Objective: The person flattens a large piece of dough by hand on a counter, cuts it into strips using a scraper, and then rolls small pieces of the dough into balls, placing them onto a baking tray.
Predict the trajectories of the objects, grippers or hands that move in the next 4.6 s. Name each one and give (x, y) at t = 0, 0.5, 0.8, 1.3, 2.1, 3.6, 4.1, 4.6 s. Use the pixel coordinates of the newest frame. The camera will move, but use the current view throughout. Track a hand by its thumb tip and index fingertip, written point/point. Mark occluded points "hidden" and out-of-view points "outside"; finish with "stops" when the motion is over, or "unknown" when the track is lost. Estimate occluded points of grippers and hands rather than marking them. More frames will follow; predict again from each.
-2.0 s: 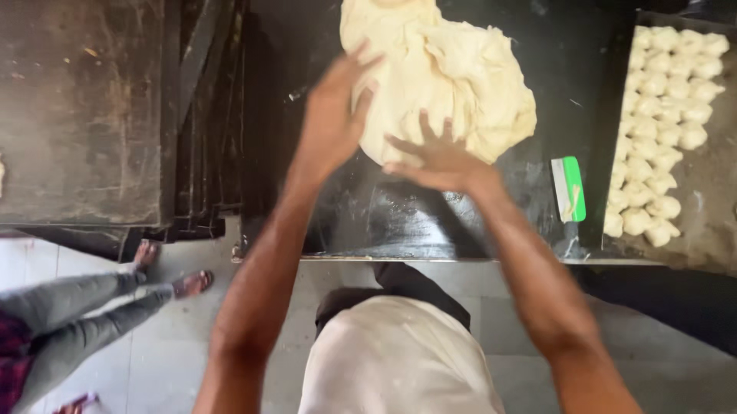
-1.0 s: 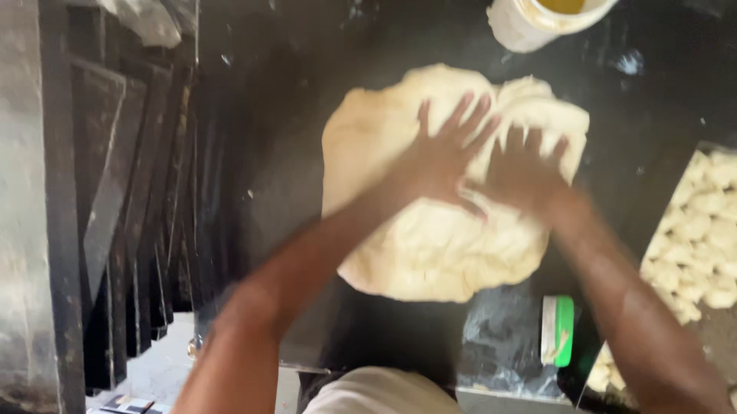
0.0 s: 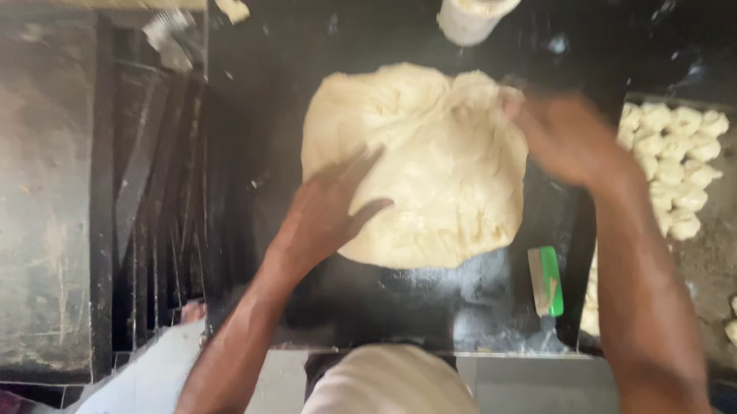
large piece of dough: (415, 167) (413, 161) (413, 161) (428, 173) (404, 158) (414, 175) (441, 244) (419, 70)
left hand: (385, 212)/(378, 168) (365, 178)/(367, 156) (440, 111)/(447, 100) (383, 176)/(375, 114) (401, 259)/(400, 223) (386, 119)/(372, 105) (347, 168)/(347, 116) unknown
right hand: (503, 123)/(504, 119) outside (472, 90)/(432, 93) (372, 141)/(390, 93) (491, 240)/(478, 228) (449, 112)/(458, 113) (532, 252)/(504, 219) (518, 203)/(514, 148)

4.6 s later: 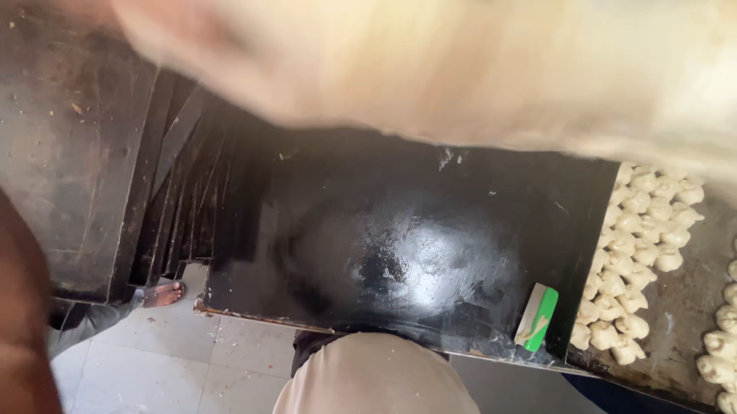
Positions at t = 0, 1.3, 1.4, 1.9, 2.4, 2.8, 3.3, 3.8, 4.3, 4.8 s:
large piece of dough: (461, 69) (427, 165) (432, 167) (435, 198) (433, 167) (435, 156) (432, 148) (417, 188) (426, 180) (433, 168)
right hand: (533, 203)/(532, 157) (482, 98)/(485, 99) (481, 100)/(470, 111) (548, 218)/(550, 195) (422, 153)/(430, 105) (452, 116)/(484, 67) (459, 199)/(480, 159) (383, 268)/(394, 228) (462, 239)/(483, 205) (535, 170)/(532, 172)

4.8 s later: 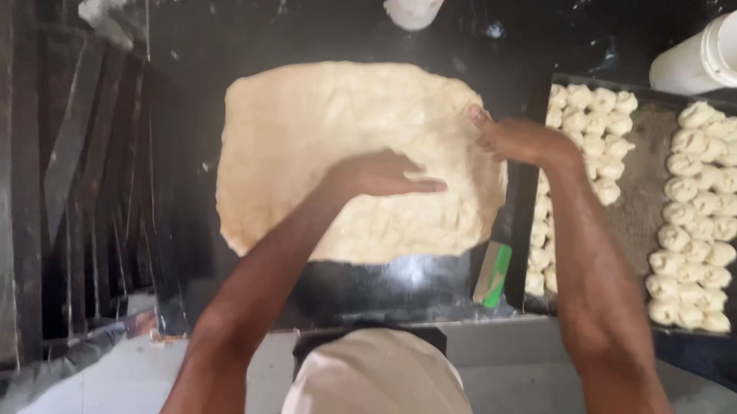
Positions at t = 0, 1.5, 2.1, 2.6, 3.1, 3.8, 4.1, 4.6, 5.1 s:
large piece of dough: (360, 161) (359, 167) (355, 169) (363, 179) (374, 192) (366, 164) (359, 151) (361, 167) (362, 175)
left hand: (431, 209)/(410, 164) (287, 183)/(269, 134) (309, 304)/(294, 253) (431, 250)/(430, 186) (446, 150)/(438, 121) (294, 113)/(255, 62) (292, 140)/(256, 88) (312, 269)/(291, 206) (278, 179)/(255, 136)
right hand: (463, 143)/(467, 144) (276, 175)/(290, 133) (365, 269)/(358, 243) (453, 195)/(463, 165) (461, 96)/(468, 103) (329, 139)/(333, 92) (343, 169)/(353, 119) (453, 256)/(460, 205) (456, 159)/(475, 128)

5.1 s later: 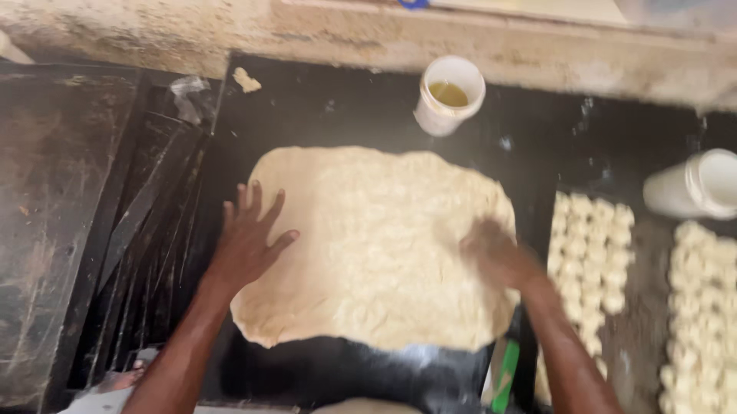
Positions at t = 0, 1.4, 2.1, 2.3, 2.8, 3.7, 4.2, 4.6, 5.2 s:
large piece of dough: (378, 247) (371, 240) (381, 231) (379, 236) (387, 271) (382, 243) (382, 233) (376, 238) (380, 244)
left hand: (302, 240)/(289, 200) (325, 241)/(314, 198) (390, 200)/(367, 152) (389, 268)/(377, 206) (353, 378)/(359, 313) (318, 149)/(299, 114) (311, 239)/(293, 194) (325, 308)/(314, 250) (269, 327)/(269, 293)
right hand: (465, 244)/(484, 218) (324, 258)/(330, 210) (423, 200)/(437, 166) (407, 242)/(420, 203) (426, 343)/(432, 302) (475, 182)/(490, 163) (441, 260)/(454, 225) (432, 332)/(441, 291) outside/(410, 375)

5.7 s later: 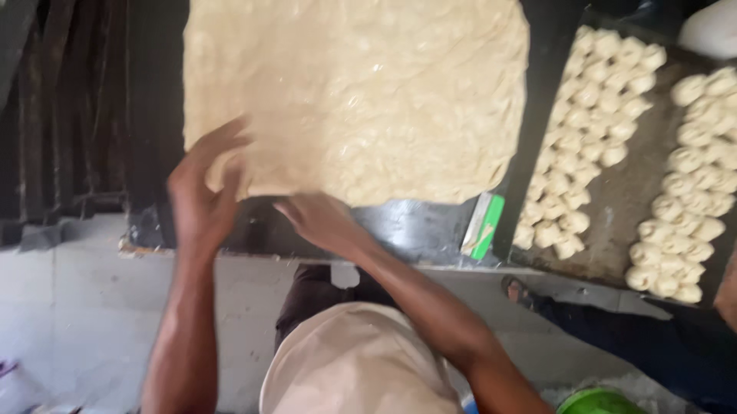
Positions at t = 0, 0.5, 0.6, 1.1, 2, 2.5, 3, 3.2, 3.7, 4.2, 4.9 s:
green-handled dough scraper: (483, 225) (483, 216) (479, 218) (236, 79) (238, 97) (238, 105) outside (285, 39) (296, 133) hidden hidden
left hand: (243, 158)/(247, 137) (207, 146)/(180, 115) (216, 152)/(180, 113) (246, 208)/(193, 123) (237, 202)/(195, 125) (221, 193)/(188, 128) (227, 184)/(214, 130) (227, 178)/(233, 148) (199, 171)/(194, 124) (235, 162)/(211, 113) (221, 159)/(204, 115)
right hand: (287, 211)/(302, 214) (470, 219)/(509, 205) (464, 221)/(493, 215) (237, 93)/(220, 49) (242, 90)/(254, 62) (245, 135)/(248, 110) outside (295, 34)/outside (295, 145)/(301, 110) outside (329, 75)/(338, 44)

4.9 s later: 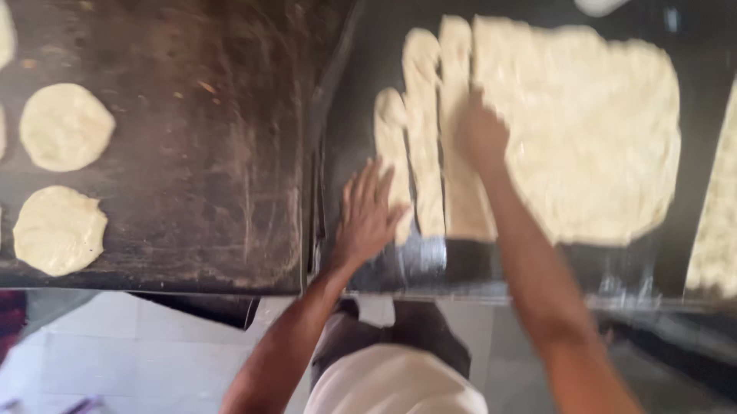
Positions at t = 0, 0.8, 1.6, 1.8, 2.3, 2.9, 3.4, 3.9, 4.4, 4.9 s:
green-handled dough scraper: hidden (516, 40) (545, 114) (553, 133) (571, 181) hidden hidden hidden hidden (561, 170)
left hand: (404, 209)/(387, 170) (402, 205)/(387, 168) (409, 204)/(389, 166) (411, 200)/(391, 161) (410, 199)/(393, 163) (407, 196)/(391, 161) (409, 197)/(390, 163) (409, 194)/(393, 158) (405, 198)/(388, 165) (408, 188)/(392, 154)
right hand: (474, 121)/(482, 94) (522, 44)/(537, 25) (494, 133)/(505, 110) (490, 170)/(496, 158) (579, 146)/(576, 143) (516, 8)/outside (524, 126)/(542, 98) (520, 189)/(529, 179) (564, 2)/outside (540, 96)/(554, 77)

